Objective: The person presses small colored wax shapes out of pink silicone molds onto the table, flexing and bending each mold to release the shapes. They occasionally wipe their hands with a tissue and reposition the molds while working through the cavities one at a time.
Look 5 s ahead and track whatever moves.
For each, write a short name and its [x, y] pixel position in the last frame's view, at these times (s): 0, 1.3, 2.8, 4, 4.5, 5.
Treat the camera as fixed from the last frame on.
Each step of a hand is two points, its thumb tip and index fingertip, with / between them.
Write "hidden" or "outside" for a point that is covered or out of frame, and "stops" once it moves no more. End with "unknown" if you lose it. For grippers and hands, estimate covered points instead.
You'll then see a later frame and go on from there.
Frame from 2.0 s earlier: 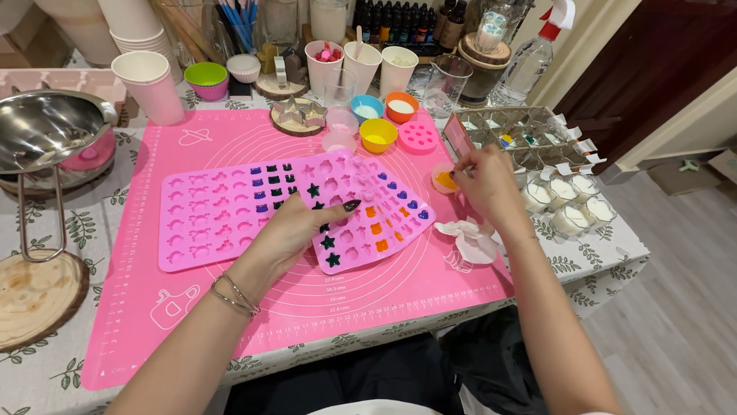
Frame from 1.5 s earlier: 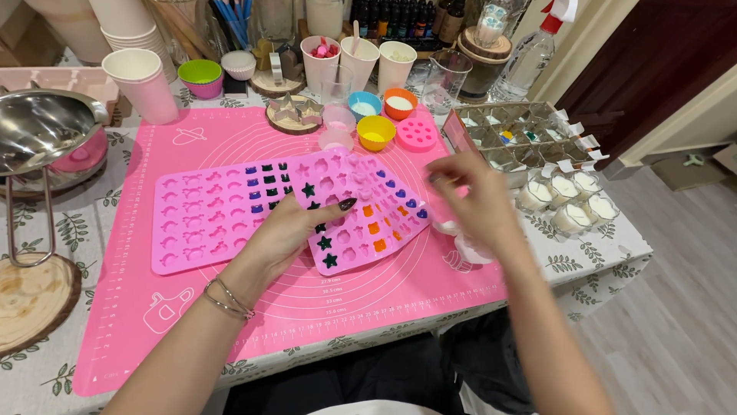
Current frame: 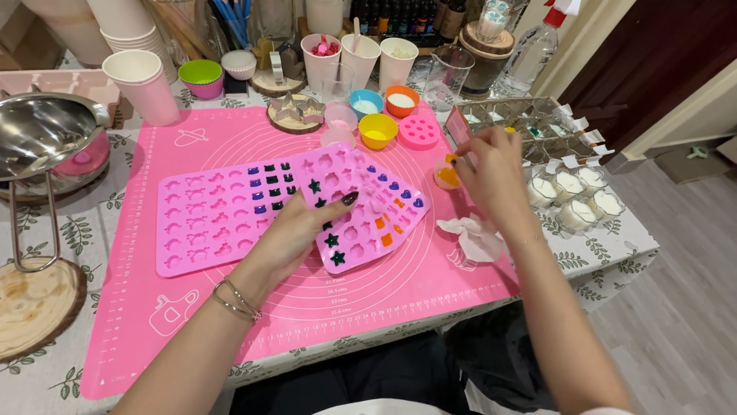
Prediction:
pink silicone mold with dark stars and blue hearts: [364, 207] [356, 206] [350, 203] [346, 198] [352, 199] [363, 192]
orange wax shape: [380, 224] [380, 213] [459, 168] hidden hidden hidden
left hand: [348, 205]/[354, 191] [343, 195]/[343, 180] [323, 179]/[334, 180] [322, 174]/[335, 166] [333, 192]/[339, 181] [335, 194]/[322, 174]
right hand: [460, 164]/[461, 152] [373, 234]/[381, 195] [469, 174]/[466, 164] [405, 162]/[388, 157] [415, 155]/[413, 150] [436, 145]/[430, 140]

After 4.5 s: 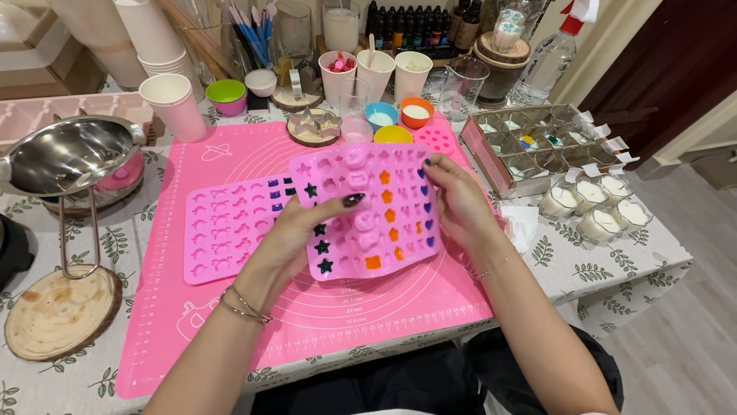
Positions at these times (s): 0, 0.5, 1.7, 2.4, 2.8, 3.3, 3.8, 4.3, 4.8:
pink silicone mold with dark stars and blue hearts: [366, 211] [376, 204] [366, 202] [393, 201] [391, 213] [391, 206] [392, 190] [386, 164] [394, 170]
left hand: [347, 204]/[354, 193] [349, 206]/[337, 186] [320, 186]/[325, 179] [351, 227]/[356, 227] [370, 243]/[378, 232] [367, 239]/[360, 219] [346, 207]/[358, 204] [342, 201]/[356, 194] [352, 200]/[361, 197]
right hand: [429, 167]/[427, 162] [449, 158]/[444, 152] [450, 163]/[444, 156] [471, 152]/[465, 148] [465, 156]/[461, 155] [466, 155]/[460, 151] [470, 154]/[466, 147] [467, 158]/[464, 150] [474, 159]/[471, 151]

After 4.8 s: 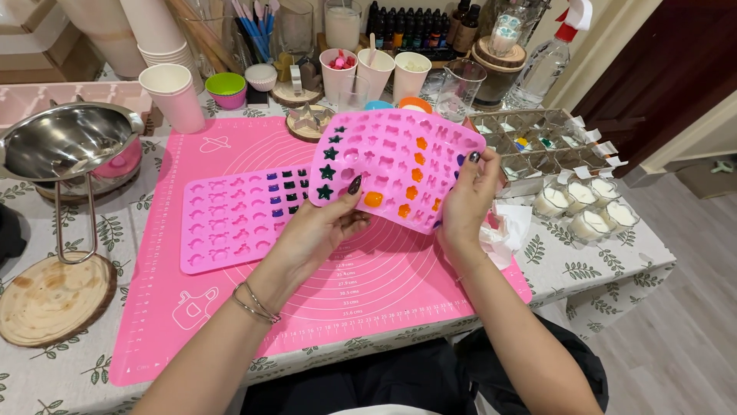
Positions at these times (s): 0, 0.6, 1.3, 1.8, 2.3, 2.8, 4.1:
pink silicone mold with dark stars and blue hearts: [395, 165] [361, 165] [355, 161] [355, 179] [360, 187] [363, 189] [365, 175]
orange wax shape: [373, 199] [373, 199] [388, 178] [462, 179] hidden hidden hidden
left hand: [354, 193]/[363, 191] [341, 186]/[353, 183] [341, 181]/[357, 182] [356, 197]/[356, 182] [348, 209]/[348, 195] [344, 210]/[335, 188] [345, 195]/[356, 203]
right hand: [472, 157]/[469, 148] [423, 177]/[442, 160] [392, 192]/[393, 173] [468, 189]/[464, 172] [475, 173]/[473, 160] [481, 180]/[469, 168] [382, 242]/[383, 195]

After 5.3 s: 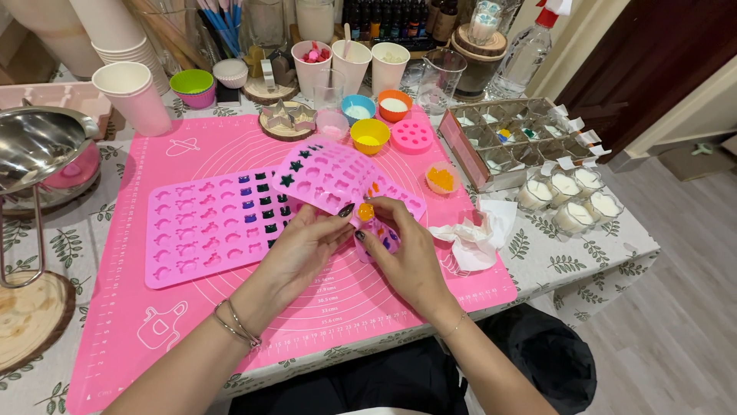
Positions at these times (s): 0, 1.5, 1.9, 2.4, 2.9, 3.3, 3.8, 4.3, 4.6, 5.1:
pink silicone mold with dark stars and blue hearts: [351, 189] [345, 195] [350, 197] [350, 189] [352, 193] [344, 196] [349, 198] [354, 207] [348, 204] [360, 208]
orange wax flower: [365, 212] [448, 172] [450, 172] hidden hidden hidden hidden hidden hidden hidden
orange wax flower: [352, 216] [352, 216] [352, 216] [352, 216] [352, 216] [374, 205] [377, 222] [438, 183] [449, 174] [450, 173]
left hand: [342, 216]/[343, 195] [334, 214]/[340, 193] [335, 215]/[342, 199] [342, 212]/[342, 190] [346, 225]/[344, 202] [348, 225]/[342, 211] [347, 222]/[346, 209] [352, 223]/[349, 210] [344, 224]/[328, 195] [346, 227]/[330, 186]
right hand: [365, 235]/[373, 200] [459, 170]/[455, 161] [460, 171]/[446, 167] [431, 193]/[418, 176] [362, 243]/[363, 208] [369, 237]/[373, 199] [379, 221]/[371, 207] [439, 179]/[437, 163] [458, 173]/[453, 162] [458, 171]/[452, 161]

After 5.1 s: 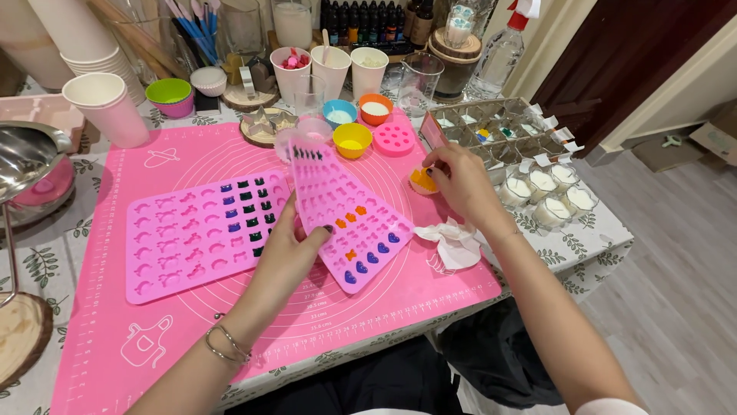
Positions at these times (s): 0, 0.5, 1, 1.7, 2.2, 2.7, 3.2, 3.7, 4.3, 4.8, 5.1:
pink silicone mold with dark stars and blue hearts: [342, 212] [334, 214] [326, 216] [323, 216] [337, 222] [338, 225] [336, 226] [337, 228] [341, 228] stops
orange wax flower: [341, 224] [341, 224] [334, 225] [338, 217] [429, 170] [431, 173] hidden hidden hidden hidden hidden
orange wax flower: [350, 217] [350, 217] [350, 217] [350, 217] [350, 217] [350, 217] [339, 232] [352, 224] [394, 189] [429, 176] hidden
left hand: [328, 232]/[311, 192] [330, 235]/[325, 208] [327, 225]/[323, 202] [324, 217]/[329, 212] [331, 220]/[334, 213] [335, 229]/[328, 212] [338, 232]/[327, 204] [341, 234]/[330, 205] [337, 233]/[331, 206] stops
right hand: [436, 172]/[430, 163] [373, 218]/[365, 204] [343, 240]/[344, 213] [351, 227]/[348, 209] [434, 171]/[434, 161] [439, 170]/[436, 158] [361, 241]/[358, 218] [366, 233]/[361, 211] [410, 196]/[400, 183] [443, 174]/[442, 167] [444, 164]/[443, 157]

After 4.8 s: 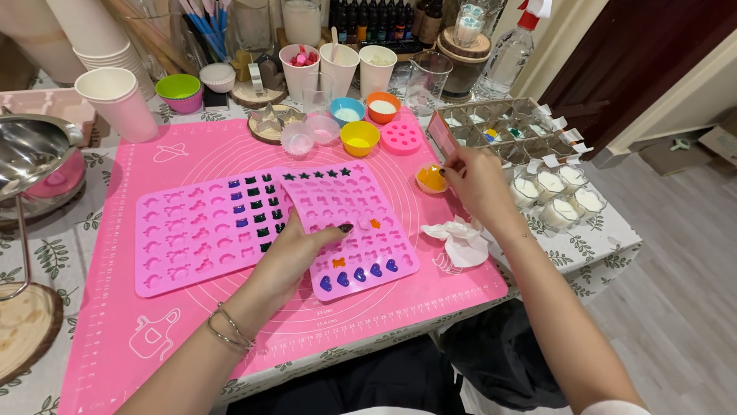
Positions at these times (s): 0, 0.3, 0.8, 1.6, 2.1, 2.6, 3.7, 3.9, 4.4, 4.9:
pink silicone mold with dark stars and blue hearts: [349, 227] [349, 228] [349, 223] [357, 227] [353, 225] [355, 225] [363, 236] [359, 238] [366, 239] [358, 229]
orange wax flower: [374, 224] [374, 224] [374, 224] [374, 224] [384, 207] [384, 202] [388, 236] [387, 238] [447, 168] hidden
left hand: [343, 233]/[332, 204] [342, 231]/[335, 206] [346, 234]/[332, 196] [345, 226]/[351, 215] [339, 220]/[342, 209] [334, 212]/[339, 197] [332, 246]/[328, 242] [332, 246]/[327, 240] [325, 237]/[325, 245] [331, 240]/[328, 213]
right hand: [451, 171]/[450, 164] [452, 161]/[452, 154] [396, 226]/[391, 211] [385, 221]/[392, 174] [393, 209]/[391, 169] [396, 203]/[381, 178] [402, 239]/[397, 219] [394, 248]/[387, 231] [454, 168]/[451, 160] [438, 171]/[438, 166]

